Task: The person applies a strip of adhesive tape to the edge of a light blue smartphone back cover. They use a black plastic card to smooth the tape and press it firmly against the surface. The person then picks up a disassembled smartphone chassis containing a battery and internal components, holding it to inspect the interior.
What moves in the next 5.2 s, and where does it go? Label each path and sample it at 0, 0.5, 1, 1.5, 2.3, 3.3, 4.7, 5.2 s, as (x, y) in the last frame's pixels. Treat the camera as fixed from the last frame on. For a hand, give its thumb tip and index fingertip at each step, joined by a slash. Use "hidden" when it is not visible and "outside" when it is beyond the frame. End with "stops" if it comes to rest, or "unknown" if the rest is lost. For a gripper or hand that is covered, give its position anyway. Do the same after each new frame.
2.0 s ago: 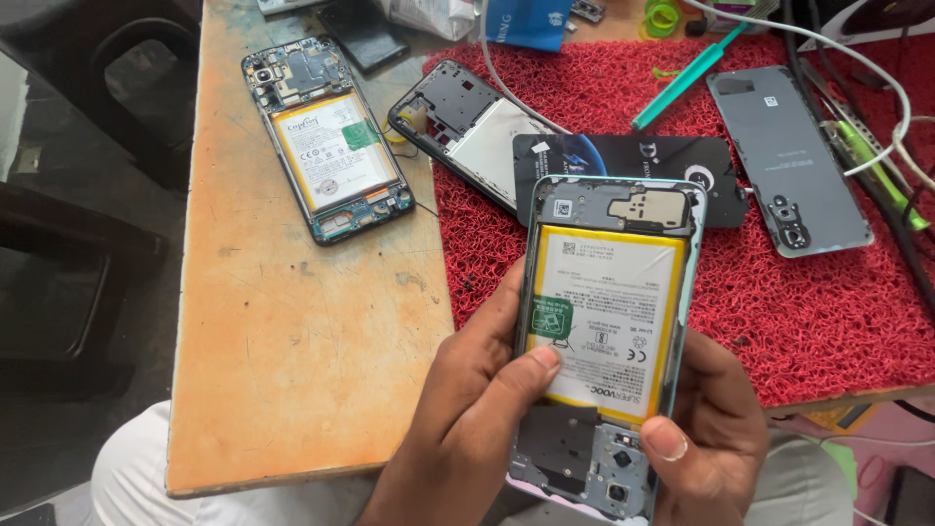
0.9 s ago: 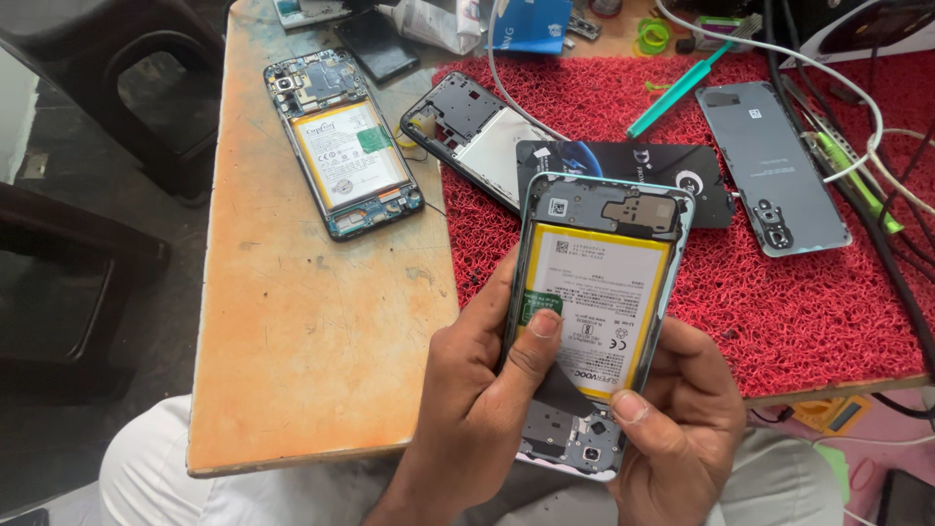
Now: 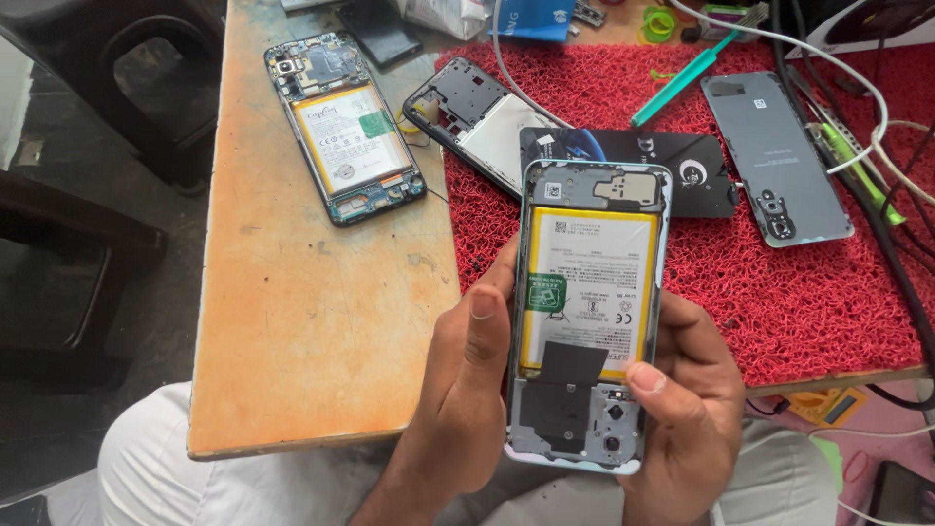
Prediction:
right hand: (652, 374)/(638, 295) (660, 366)/(636, 292) (677, 358)/(641, 295) (681, 351)/(641, 296) (680, 350)/(644, 290) (677, 346)/(642, 289) (673, 340)/(641, 298) (672, 339)/(640, 297)

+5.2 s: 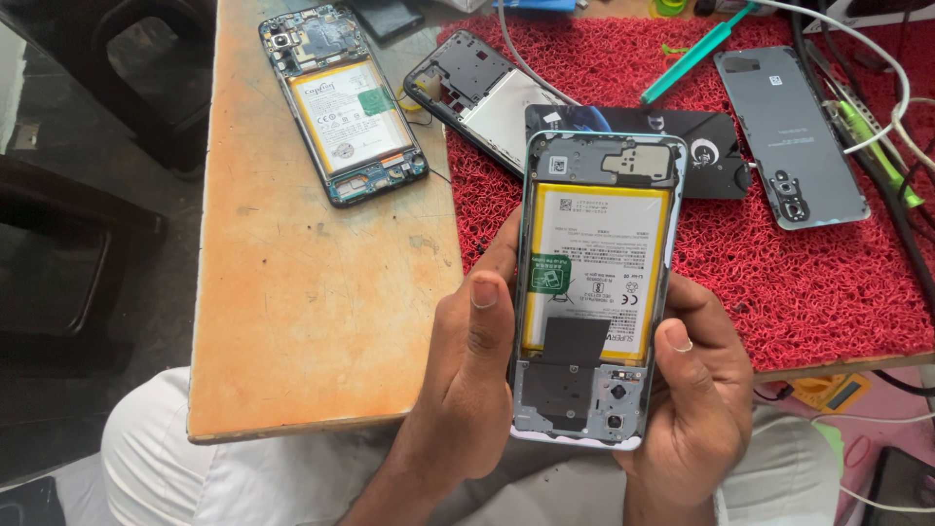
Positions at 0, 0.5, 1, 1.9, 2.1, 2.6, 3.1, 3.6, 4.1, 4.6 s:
opened smartphone chassis with yellow-edged battery: (599, 289) (595, 293) (593, 292) (591, 318) (589, 324) (582, 325) (582, 314) (574, 307) stops
left hand: (478, 279)/(553, 199) (489, 282)/(564, 201) (490, 281)/(545, 192) (604, 377)/(563, 215) (590, 376)/(570, 228) (575, 372)/(562, 224) (577, 364)/(559, 219) (577, 359)/(548, 210) (576, 359)/(546, 213) (544, 314)/(549, 211)
right hand: (680, 329)/(647, 284) (680, 328)/(646, 281) (676, 322)/(645, 270) (676, 342)/(641, 280) (675, 345)/(638, 283) (652, 446)/(637, 284) (631, 433)/(638, 281) (624, 381)/(629, 276) (630, 369)/(627, 280) (633, 366)/(634, 276)

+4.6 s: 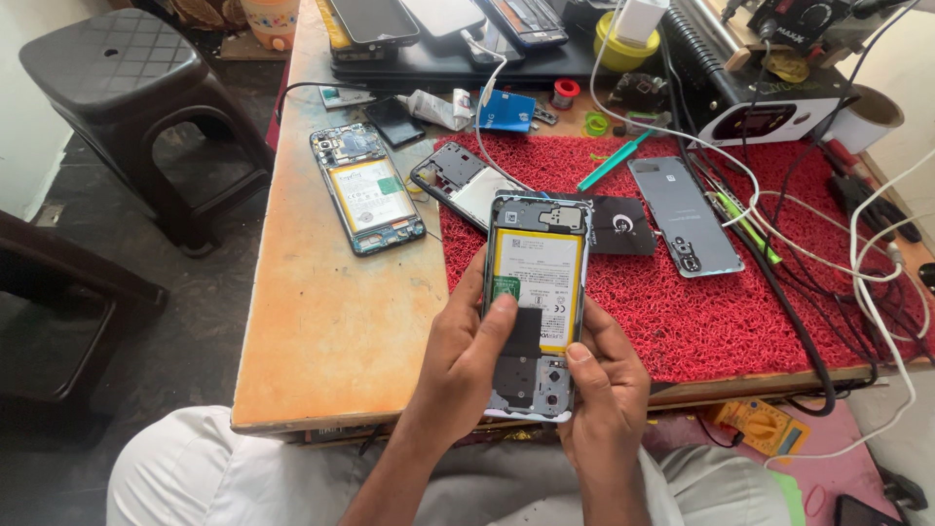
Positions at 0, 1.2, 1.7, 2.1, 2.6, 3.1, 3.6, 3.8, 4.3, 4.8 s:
left hand: (510, 301)/(512, 242) (518, 327)/(521, 253) (513, 366)/(522, 256) (512, 371)/(524, 260) (515, 368)/(525, 260) (517, 368)/(525, 258) (518, 365)/(524, 260) (523, 363)/(523, 261) (523, 336)/(523, 254) (516, 319)/(525, 250)

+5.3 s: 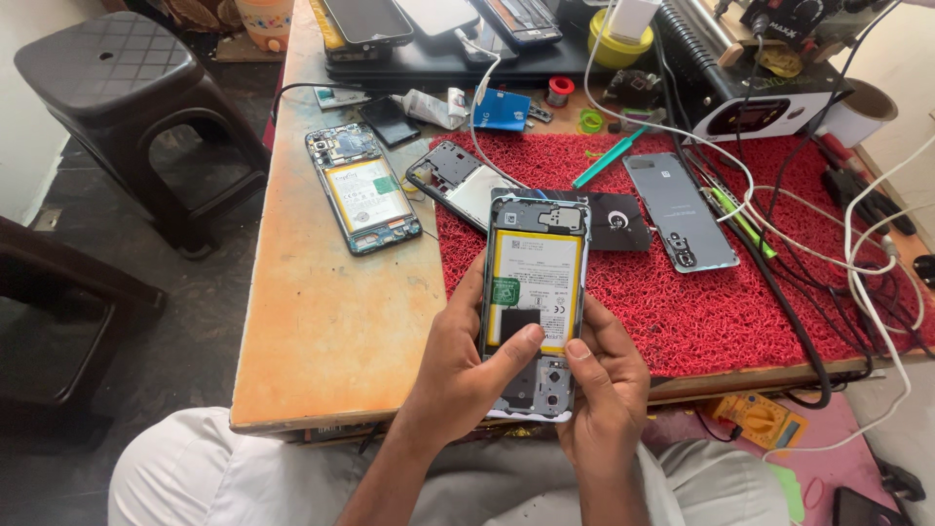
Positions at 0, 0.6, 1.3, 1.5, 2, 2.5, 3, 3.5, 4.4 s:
right hand: (574, 345)/(576, 291) (573, 345)/(574, 292) (574, 345)/(576, 290) (574, 346)/(575, 292) (596, 341)/(576, 292) (562, 350)/(575, 291) (555, 344)/(568, 287) stops

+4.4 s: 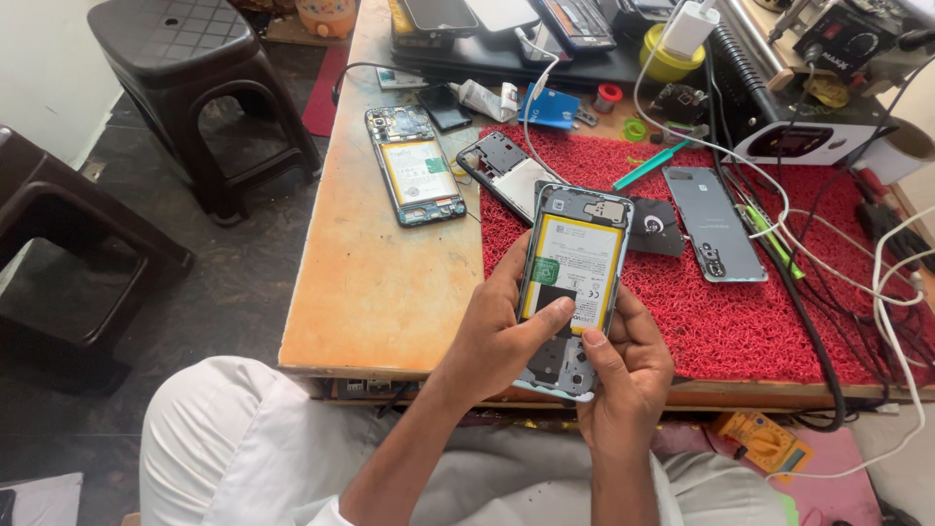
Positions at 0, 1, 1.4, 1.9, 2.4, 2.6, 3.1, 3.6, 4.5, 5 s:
opened smartphone chassis with yellow-edged battery: (571, 292) (489, 250) (523, 268) (524, 271) (520, 267) (521, 268) (525, 269) (538, 279) stops
small silver razor blade: hidden (576, 307) (579, 304) (582, 300) (607, 280) (613, 283) (625, 286) (626, 284) (636, 273) (636, 273)
black printed plastic card: (643, 224) (609, 216) (612, 201) stops
left hand: (567, 304)/(560, 232) (481, 261)/(476, 209) (524, 277)/(496, 209) (524, 279)/(499, 212) (521, 275)/(495, 210) (521, 273)/(494, 209) (528, 277)/(501, 211) (542, 287)/(514, 214) (536, 285)/(517, 216) (534, 286)/(512, 218)
right hand: (591, 330)/(607, 279) (626, 254)/(645, 197) (582, 319)/(587, 280) (586, 318)/(584, 276) (609, 292)/(615, 276) (609, 292)/(618, 270) (615, 290)/(628, 284) (621, 290)/(629, 281) (676, 269)/(688, 243) (748, 206)/(747, 190)

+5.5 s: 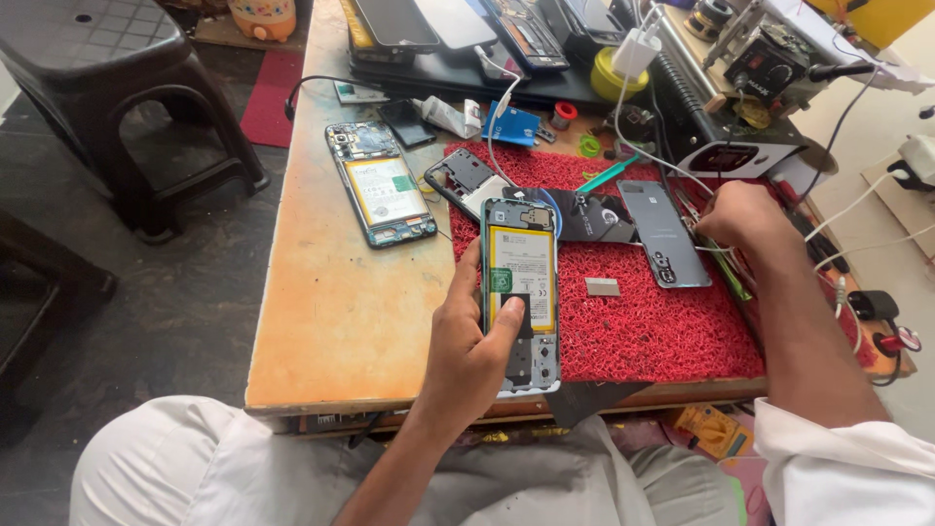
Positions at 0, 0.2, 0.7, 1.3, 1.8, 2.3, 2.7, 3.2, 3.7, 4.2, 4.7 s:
opened smartphone chassis with yellow-edged battery: (520, 297) (520, 296) (521, 297) (518, 294) (518, 295) (516, 296) (509, 279) (530, 282) (534, 288) (526, 287) (504, 272)
metal tweezers: (692, 215) (698, 219) (698, 215) (704, 225) (695, 206) (700, 225) (648, 286) (644, 281) (686, 247) (722, 218) (566, 263)
left hand: (515, 303)/(491, 236) (516, 303)/(490, 237) (517, 301)/(497, 236) (514, 301)/(490, 235) (515, 301)/(491, 235) (511, 303)/(489, 234) (528, 293)/(507, 249) (534, 287)/(463, 212) (529, 283)/(454, 214) (516, 283)/(468, 217) (497, 268)/(491, 219)
right hand: (702, 233)/(709, 224) (702, 235)/(708, 225) (696, 206)/(690, 192) (723, 197)/(714, 182) (692, 212)/(699, 203) (728, 223)/(741, 203) (666, 300)/(672, 288) (652, 293)/(655, 271) (675, 267)/(681, 256) (693, 243)/(698, 227) (556, 291)/(553, 272)

